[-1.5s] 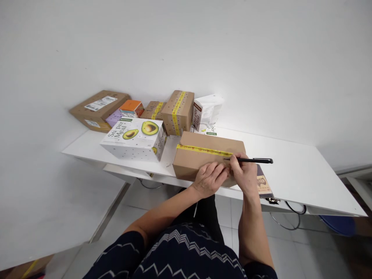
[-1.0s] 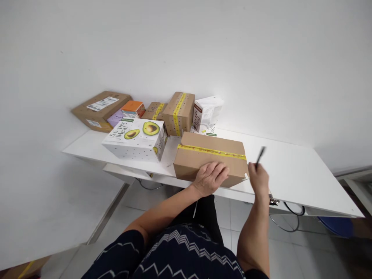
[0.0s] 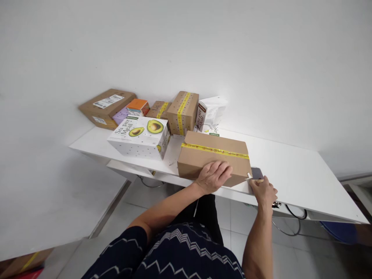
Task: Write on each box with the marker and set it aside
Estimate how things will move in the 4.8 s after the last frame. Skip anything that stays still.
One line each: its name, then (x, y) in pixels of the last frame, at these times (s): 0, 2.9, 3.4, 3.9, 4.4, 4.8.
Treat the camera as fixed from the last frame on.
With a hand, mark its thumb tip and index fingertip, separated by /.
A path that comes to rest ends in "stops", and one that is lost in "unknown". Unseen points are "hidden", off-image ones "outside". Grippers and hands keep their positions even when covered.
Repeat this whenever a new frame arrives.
long cardboard box with yellow tape: (214, 157) (214, 157) (214, 157) (231, 150) (281, 145) (281, 138)
smartphone with patterned case: (260, 181) (290, 186) (266, 182) (249, 179) stops
left hand: (230, 176)/(232, 167) (229, 176)/(232, 168) (222, 178)/(232, 170) (185, 157)/(191, 145) (252, 143)/(253, 139) (227, 143)/(228, 138)
right hand: (253, 179)/(265, 177) (289, 184)/(291, 176) (246, 177)/(248, 172) (248, 174)/(250, 169) (288, 166)/(298, 163) (258, 152)/(256, 156)

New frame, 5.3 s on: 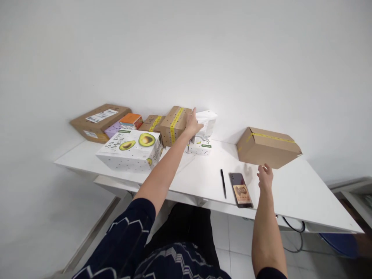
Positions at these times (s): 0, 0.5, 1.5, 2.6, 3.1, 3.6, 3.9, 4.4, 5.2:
white chocolate Super Meal box: (203, 124) (204, 149) (199, 176) (198, 176) (200, 175) (203, 175) (202, 174) (201, 174) (191, 172)
left hand: (203, 126)/(199, 113) (196, 157)/(195, 142) (179, 197)/(189, 194) (202, 193)/(197, 174) (199, 194)/(202, 183) (189, 185)/(185, 168) (188, 182)/(184, 164) (193, 180)/(189, 164) (177, 171)/(172, 167)
right hand: (259, 165)/(263, 162) (222, 178)/(222, 175) (214, 185)/(210, 181) (212, 183)/(210, 180) (214, 184)/(211, 183) (228, 178)/(220, 170) (221, 182)/(214, 176) (216, 186)/(211, 180) (222, 184)/(221, 180)

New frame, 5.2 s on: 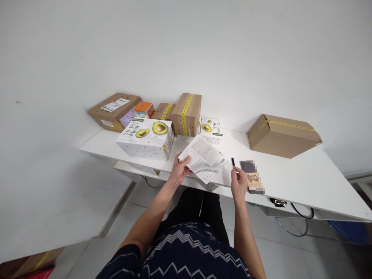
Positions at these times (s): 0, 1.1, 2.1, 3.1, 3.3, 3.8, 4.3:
black marker pen: (235, 168) (278, 165) (240, 143) (238, 142) (261, 152) (231, 175) (228, 173)
white chocolate Super Meal box: (203, 159) (217, 160) stops
left hand: (191, 156)/(185, 153) (211, 166)/(207, 149) (220, 165)/(223, 157) stops
right hand: (234, 170)/(232, 167) (269, 161)/(269, 166) (229, 143)/(226, 147) (227, 143)/(225, 148) (247, 144)/(242, 144) (232, 168)/(228, 163) (243, 173)/(255, 168)

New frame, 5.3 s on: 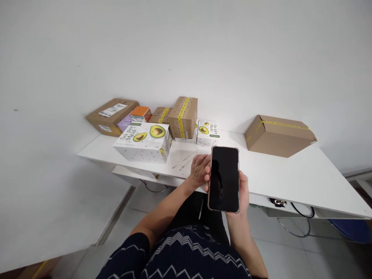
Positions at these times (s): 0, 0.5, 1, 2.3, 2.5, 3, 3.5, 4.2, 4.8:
smartphone with patterned case: (224, 179) (219, 175) (223, 176) (242, 177) stops
white chocolate Super Meal box: hidden hidden hidden (209, 161) (229, 145) (248, 134) stops
small white avocado Super Meal box: (208, 132) (208, 132) (208, 132) (208, 132) (208, 132) (208, 132) (206, 133) (204, 161) (206, 167)
right hand: (236, 171)/(217, 165) (229, 168)/(220, 164) (235, 167)/(215, 162) (219, 165)/(222, 147) (237, 152)/(248, 139) (248, 140)/(262, 134) (204, 138)/(208, 133) (214, 165)/(216, 157) (222, 167)/(222, 158)

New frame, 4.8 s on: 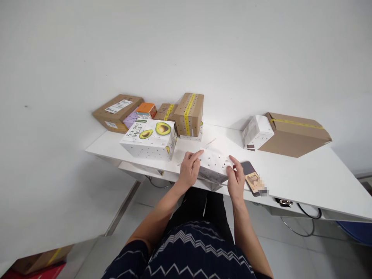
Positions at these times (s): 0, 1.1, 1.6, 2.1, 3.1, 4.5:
small white avocado Super Meal box: (214, 167) (211, 166) (208, 164) (215, 164) (210, 160) (211, 166)
left hand: (198, 158)/(203, 151) (200, 156)/(194, 148) (193, 157)/(200, 156) (189, 154)/(199, 152) (212, 179)/(218, 174) (198, 171)/(198, 166)
right hand: (230, 167)/(230, 157) (223, 170)/(226, 162) (215, 181)/(223, 169) (229, 172)/(235, 162) (212, 188)/(211, 188) (229, 175)/(226, 177)

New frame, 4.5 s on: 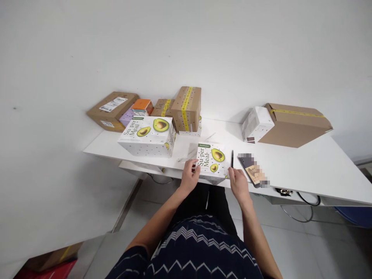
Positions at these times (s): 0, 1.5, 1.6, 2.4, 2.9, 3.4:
black marker pen: (232, 160) (229, 146) (229, 147) (227, 146) (235, 156) hidden
left hand: (198, 166)/(198, 161) (220, 158)/(222, 156) stops
right hand: (230, 168)/(227, 171) (223, 143)/(221, 146) (223, 143)/(221, 146) (222, 143)/(221, 146) (235, 154)/(232, 149) (238, 163)/(238, 153)

